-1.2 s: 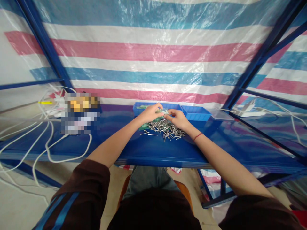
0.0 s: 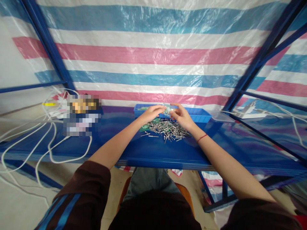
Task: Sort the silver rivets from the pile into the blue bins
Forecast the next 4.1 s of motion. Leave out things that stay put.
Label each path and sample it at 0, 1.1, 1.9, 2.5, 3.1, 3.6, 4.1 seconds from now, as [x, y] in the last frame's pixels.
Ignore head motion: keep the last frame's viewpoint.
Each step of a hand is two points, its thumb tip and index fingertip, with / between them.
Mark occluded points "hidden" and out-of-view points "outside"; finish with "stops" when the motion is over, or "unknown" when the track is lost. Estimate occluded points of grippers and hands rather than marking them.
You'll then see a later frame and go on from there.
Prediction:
small clear bag with green print: [156, 121] [156, 120] [161, 115] [168, 111] [170, 115] [145, 101] [148, 108]
left hand: [163, 110]/[167, 108] [155, 116]/[155, 117] [162, 116]/[163, 114] [164, 106]/[167, 113] [166, 116]/[170, 114] [144, 102]/[143, 96] [149, 112]/[149, 108]
right hand: [169, 112]/[170, 106] [165, 123]/[163, 121] [165, 120]/[166, 115] [172, 111]/[170, 112] [170, 109]/[171, 109] [175, 108]/[178, 103] [177, 114]/[178, 109]

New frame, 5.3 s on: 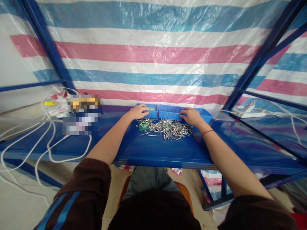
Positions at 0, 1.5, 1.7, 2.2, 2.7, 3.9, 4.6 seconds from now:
small clear bag with green print: [143, 127] [143, 127] [143, 127] [144, 127] [147, 125] [168, 110] [170, 106]
left hand: [148, 113]/[149, 111] [146, 114]/[149, 111] [146, 110]/[150, 105] [143, 129]/[138, 126] [145, 120]/[147, 119] [166, 114]/[166, 113] [161, 107]/[165, 104]
right hand: [180, 115]/[179, 114] [188, 114]/[186, 107] [178, 116]/[174, 117] [169, 121]/[169, 123] [170, 121]/[169, 124] [167, 112]/[166, 115] [173, 109]/[174, 111]

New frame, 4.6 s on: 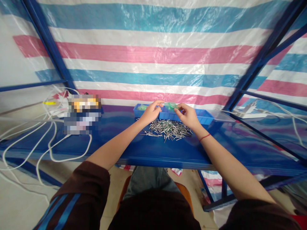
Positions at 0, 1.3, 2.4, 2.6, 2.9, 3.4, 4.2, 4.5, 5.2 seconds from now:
small clear bag with green print: hidden hidden [170, 113] [168, 110] [166, 108] [170, 109] [152, 109] [147, 108] hidden
left hand: [161, 107]/[165, 104] [157, 112]/[157, 114] [171, 121]/[169, 119] [168, 112]/[169, 112] [165, 111]/[164, 111] [163, 104]/[165, 106] [151, 108]/[151, 108] [168, 120]/[167, 117] [172, 125]/[167, 112]
right hand: [173, 110]/[174, 111] [174, 115]/[170, 112] [176, 110]/[179, 113] [172, 111]/[175, 112] [176, 103]/[171, 116] [173, 110]/[173, 111] [170, 118]/[169, 120] [169, 124]/[167, 125] [173, 116]/[172, 116]

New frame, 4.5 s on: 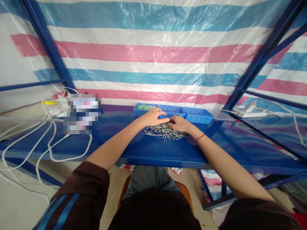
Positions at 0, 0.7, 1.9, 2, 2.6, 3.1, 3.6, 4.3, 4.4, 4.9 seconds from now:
small clear bag with green print: hidden [170, 118] [167, 109] [167, 109] [167, 107] [145, 106] [150, 107] [147, 108] hidden hidden
left hand: [167, 120]/[167, 116] [171, 125]/[167, 111] [166, 109]/[165, 112] [166, 109]/[165, 110] [164, 107]/[166, 104] [139, 106]/[140, 105] [148, 106]/[148, 102] [179, 144]/[183, 131] stops
right hand: [169, 124]/[166, 124] [173, 115]/[172, 116] [173, 108]/[174, 104] [174, 104]/[173, 107] [170, 111]/[172, 105] [179, 106]/[179, 105] [184, 123]/[182, 125] [183, 122]/[179, 122] [183, 123]/[180, 123] [181, 123]/[181, 126]

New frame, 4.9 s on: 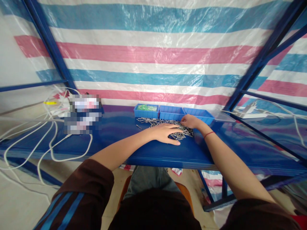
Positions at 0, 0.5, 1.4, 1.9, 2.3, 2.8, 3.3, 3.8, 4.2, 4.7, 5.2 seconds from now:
small clear bag with green print: hidden [179, 121] [170, 108] [170, 112] [168, 109] [168, 106] [146, 106] [152, 108] [150, 108] [147, 107] hidden
left hand: [179, 145]/[184, 132] [178, 140]/[181, 132] [170, 111]/[168, 113] [169, 107]/[168, 111] [168, 111]/[168, 110] [165, 109]/[166, 105] [144, 105]/[144, 104] [152, 108]/[153, 106] [155, 107]/[155, 101] [148, 133]/[143, 118] [152, 130]/[146, 117]
right hand: [182, 123]/[182, 127] [182, 115]/[182, 118] [170, 114]/[175, 117] [173, 113]/[170, 110] [174, 105]/[169, 110] [170, 110]/[171, 105] [171, 111]/[172, 105] [171, 113]/[171, 107] [177, 108]/[177, 104] [193, 136]/[194, 125] [187, 135]/[188, 123]

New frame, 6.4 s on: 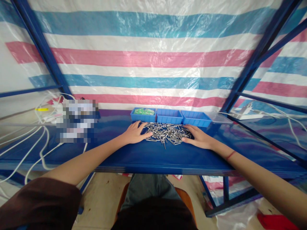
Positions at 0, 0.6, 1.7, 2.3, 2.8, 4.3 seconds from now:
left hand: [152, 134]/[147, 123] [153, 134]/[148, 123] [161, 136]/[161, 126] [162, 129]/[163, 120] [168, 133]/[164, 123] [158, 129]/[160, 125]
right hand: [182, 139]/[182, 127] [179, 138]/[179, 127] [165, 137]/[164, 130] [162, 123]/[161, 123] [166, 115]/[165, 115] [172, 132]/[170, 133]

